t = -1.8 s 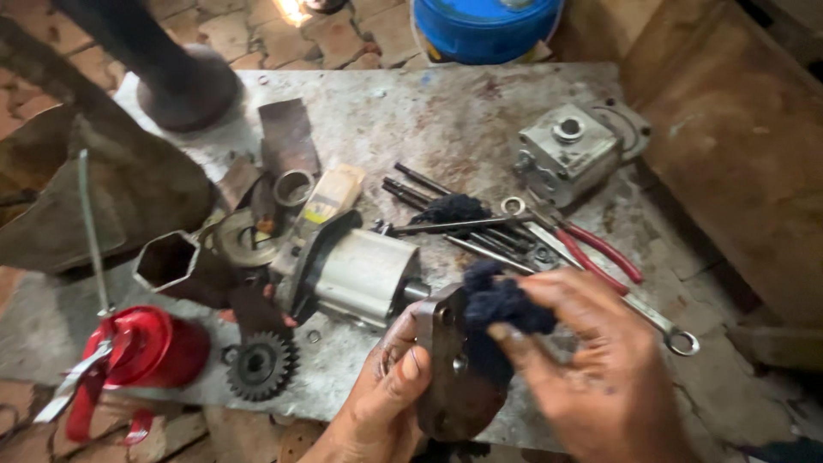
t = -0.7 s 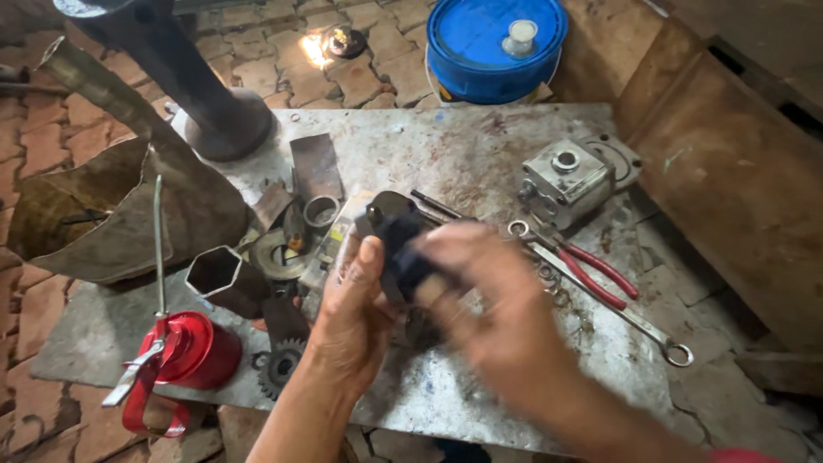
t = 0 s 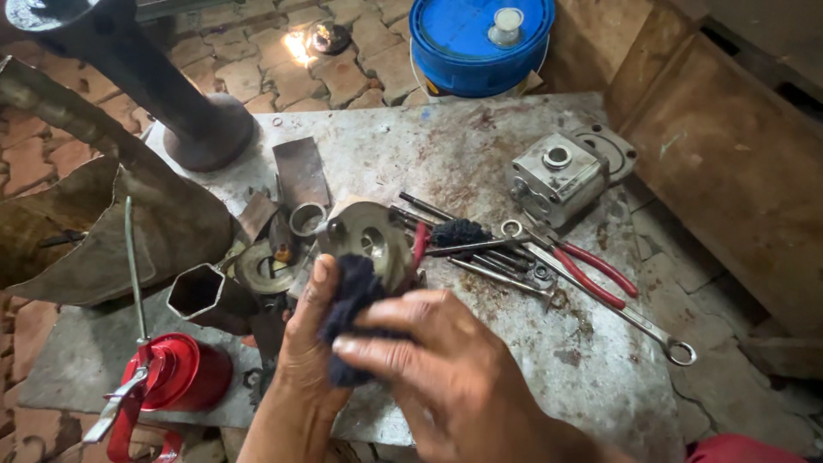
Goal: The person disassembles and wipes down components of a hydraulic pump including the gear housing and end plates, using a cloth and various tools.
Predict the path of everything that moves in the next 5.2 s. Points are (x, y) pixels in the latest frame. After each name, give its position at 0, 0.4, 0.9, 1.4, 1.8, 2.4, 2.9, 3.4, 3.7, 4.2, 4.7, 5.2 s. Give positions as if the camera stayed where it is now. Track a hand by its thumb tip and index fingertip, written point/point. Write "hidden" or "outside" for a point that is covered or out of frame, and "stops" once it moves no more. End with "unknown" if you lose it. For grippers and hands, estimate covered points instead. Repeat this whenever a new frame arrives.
dark blue wiping cloth: (356, 322) (375, 231) (374, 306) (391, 250) (388, 262) (415, 262) (344, 335) (371, 296) (361, 328) (370, 318) (384, 293) (425, 289)
metal pump end plate with holes: (370, 261) (381, 294) (366, 264) (407, 300) (397, 303) (373, 293) (355, 272) (361, 270) (364, 272) (361, 273) (364, 278) (363, 281)
left hand: (315, 263)/(363, 258) (334, 272)/(372, 239) (326, 276)/(364, 246) (394, 302)/(383, 228) (396, 308)/(374, 222) (326, 304)/(349, 236) (308, 288)/(361, 263) (317, 283)/(365, 251) (320, 288)/(365, 251) (313, 286)/(366, 251) (313, 282)/(363, 255) (321, 280)/(360, 246)
right hand: (401, 362)/(356, 331) (411, 261)/(389, 230) (417, 323)/(384, 300) (413, 285)/(399, 257) (421, 317)/(391, 286) (436, 299)/(423, 271) (393, 366)/(364, 333) (406, 335)/(376, 305) (403, 377)/(374, 345) (421, 358)/(385, 326) (412, 339)/(378, 299) (452, 332)/(426, 297)

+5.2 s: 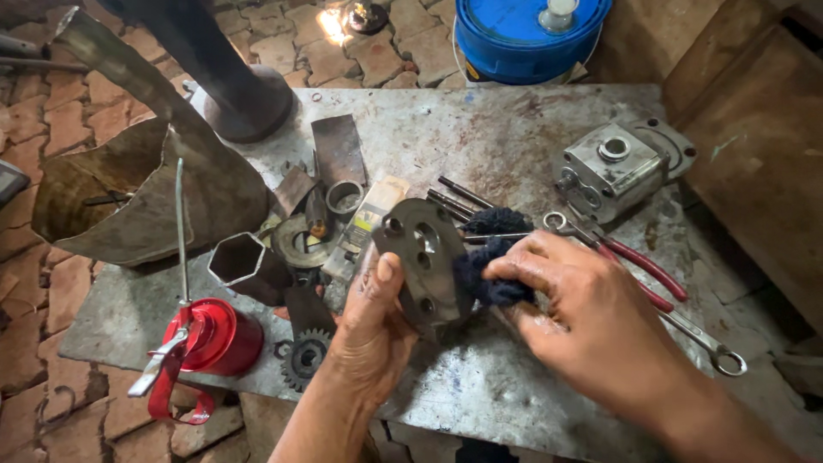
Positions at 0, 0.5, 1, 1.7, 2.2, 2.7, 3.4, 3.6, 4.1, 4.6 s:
dark blue wiping cloth: (491, 275) (475, 278) (479, 245) (513, 299) (538, 315) (550, 320) stops
left hand: (385, 257)/(417, 227) (371, 255)/(415, 237) (372, 254)/(417, 241) (375, 264)/(418, 236) (382, 267)/(425, 235) (386, 266)/(422, 231) (380, 263)/(419, 238) (372, 269)/(415, 241) (366, 259)/(424, 223) (351, 250)/(422, 221)
right hand: (511, 322)/(486, 284) (507, 317)/(483, 281) (500, 299)/(475, 260) (534, 322)/(516, 296) (546, 332)/(558, 303) (519, 283)/(528, 237) (523, 287)/(532, 246) (526, 291)/(532, 245) stops

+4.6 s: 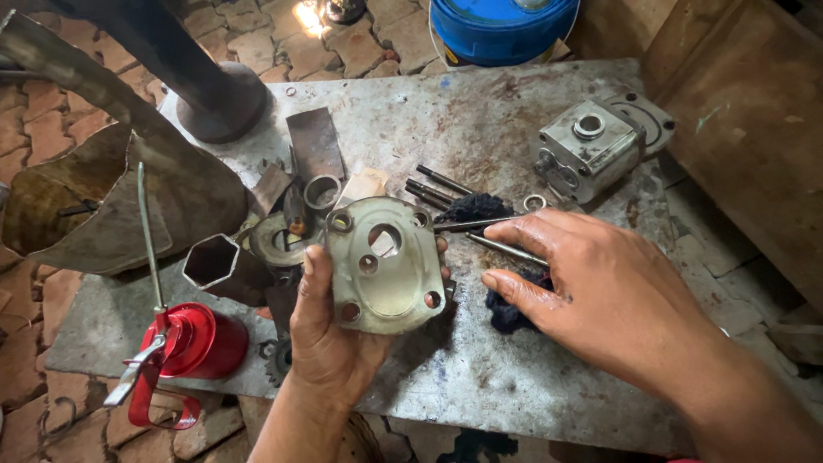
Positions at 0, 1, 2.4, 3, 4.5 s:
metal pump end plate with holes: (385, 265) (346, 248) (424, 306) (470, 297) (431, 298)
silver pump housing with black flange: hidden (425, 276) hidden (377, 276) (371, 273)
left hand: (305, 247)/(386, 213) (300, 263)/(335, 214) (352, 239)/(374, 220) (344, 226)/(334, 216) (346, 230)/(352, 228)
right hand: (491, 282)/(501, 230) (476, 270)/(482, 225) (433, 377)/(420, 256) (441, 345)/(496, 240) (405, 346)/(453, 247)

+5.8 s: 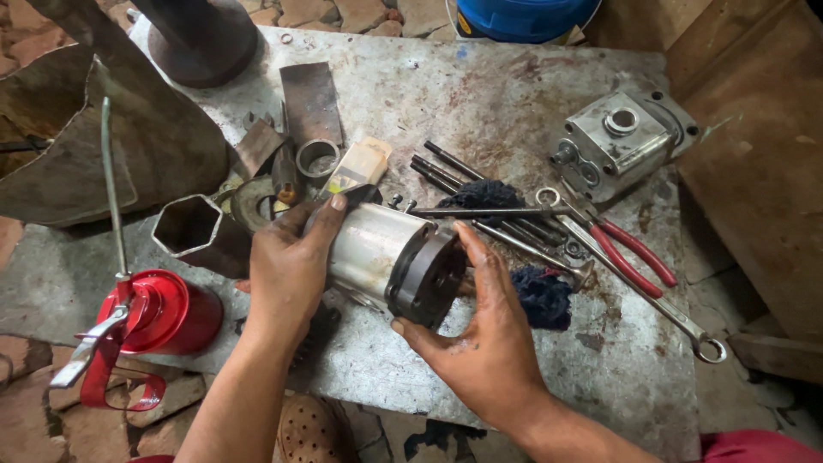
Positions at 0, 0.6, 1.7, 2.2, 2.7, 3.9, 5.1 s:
metal pump end plate with holes: (431, 278) (526, 306) (561, 329) (561, 316) (535, 329) (516, 323) (462, 307)
silver pump housing with black flange: (370, 251) (351, 262) (406, 292) (406, 292) (406, 292) (406, 292) (365, 284)
small steel shaft coupling sleeve: (438, 270) (438, 270) hidden (500, 292) hidden (504, 295) (455, 267)
left hand: (339, 201)/(347, 205) (336, 198)/(340, 203) (437, 299)/(447, 259) (508, 330)/(498, 279) (492, 354)/(497, 309) (406, 236)/(381, 203) (385, 217)/(351, 193)
right hand: (398, 327)/(459, 220) (505, 321)/(504, 234) (641, 262)/(535, 248) (624, 256)/(545, 251) (580, 265)/(517, 261) (573, 263)/(502, 277) (475, 249)/(470, 247)

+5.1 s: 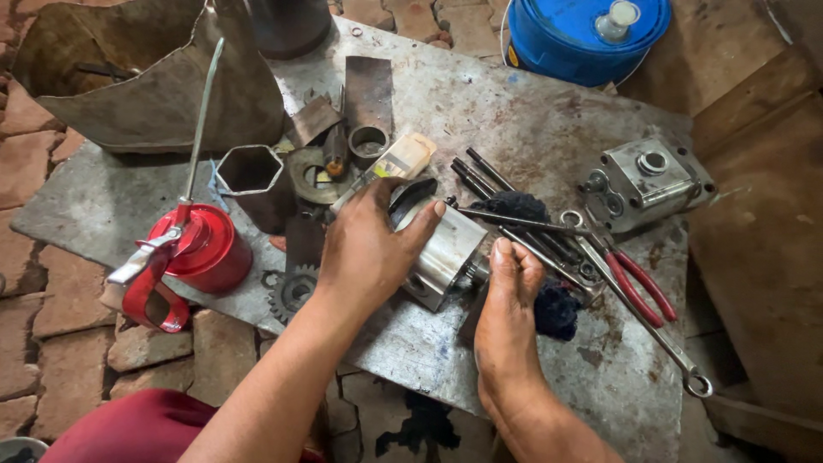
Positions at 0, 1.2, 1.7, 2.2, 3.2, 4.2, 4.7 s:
metal pump end plate with holes: (485, 302) (475, 257) (477, 256) (473, 253) (463, 247) (523, 249) (589, 224)
silver pump housing with black flange: (435, 247) (418, 227) (428, 222) (430, 219) (415, 221) (415, 223) (450, 226)
small steel shaft coupling sleeve: (476, 270) hidden hidden hidden hidden (474, 242) (474, 242)
left hand: (439, 204)/(407, 179) (403, 168)/(392, 171) (401, 168)/(393, 169) (397, 168)/(395, 176) (399, 168)/(390, 170) (392, 166)/(387, 169) (421, 182)/(400, 175)
right hand: (509, 250)/(499, 251) (431, 268)/(520, 209) (423, 287)/(513, 196) (419, 281)/(509, 195) (411, 278)/(490, 194) (553, 225)/(511, 217) (593, 207)/(570, 197)

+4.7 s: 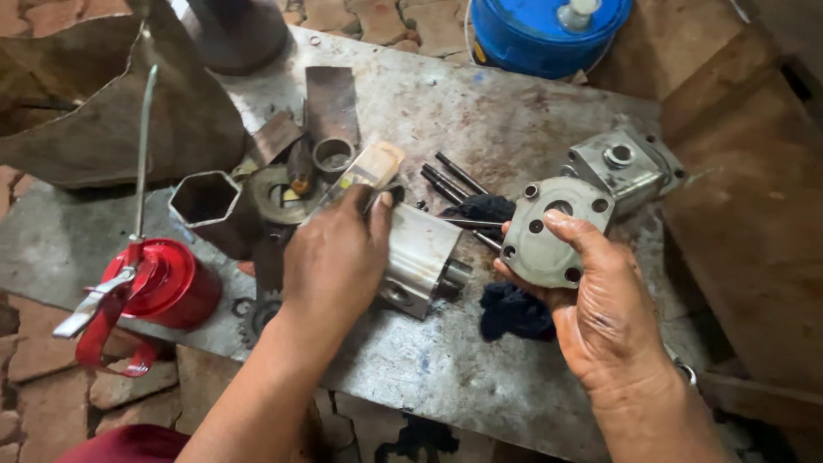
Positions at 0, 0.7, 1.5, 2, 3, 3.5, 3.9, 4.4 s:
metal pump end plate with holes: (557, 233) (589, 233) (572, 236) (567, 237) (551, 244) (422, 285) (363, 282) (365, 302)
silver pump housing with black flange: (405, 255) (454, 256) (454, 256) (454, 256) (454, 256) (454, 256) (454, 256) (427, 252)
left hand: (385, 200)/(365, 192) (436, 289)/(462, 254) (457, 290)/(463, 261) (449, 290)/(466, 269) (484, 271)/(457, 194) (396, 187)/(415, 207) (360, 174)/(373, 195) (375, 196)/(360, 199)
right hand: (559, 216)/(536, 205) (661, 192)/(574, 180) (630, 199)/(559, 188) (615, 203)/(554, 192) (599, 207)/(536, 197) (455, 264)/(426, 237) (469, 270)/(473, 266) (461, 278)/(462, 280)

